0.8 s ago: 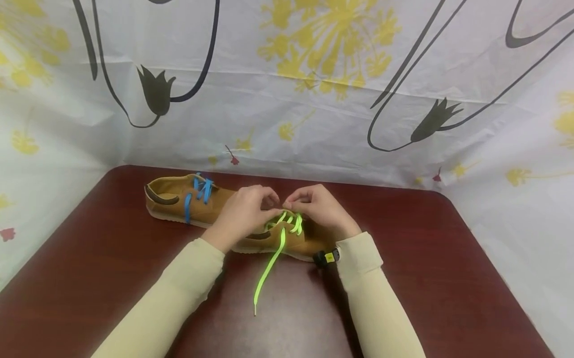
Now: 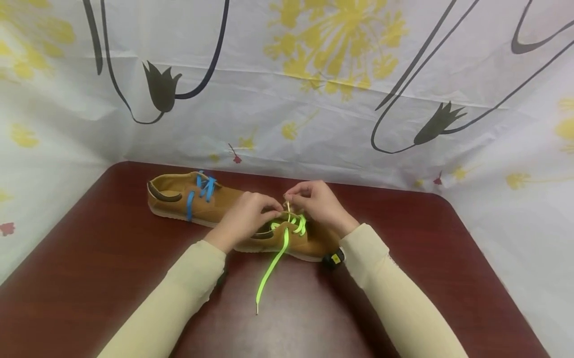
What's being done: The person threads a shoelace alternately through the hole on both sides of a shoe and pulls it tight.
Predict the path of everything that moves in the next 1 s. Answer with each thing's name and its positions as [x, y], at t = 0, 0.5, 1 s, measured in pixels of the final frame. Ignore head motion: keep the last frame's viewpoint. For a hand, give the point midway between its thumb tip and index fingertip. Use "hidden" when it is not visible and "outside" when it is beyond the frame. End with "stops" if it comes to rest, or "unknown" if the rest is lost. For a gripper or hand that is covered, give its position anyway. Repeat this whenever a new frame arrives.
right hand: [290, 199] [302, 170] unknown

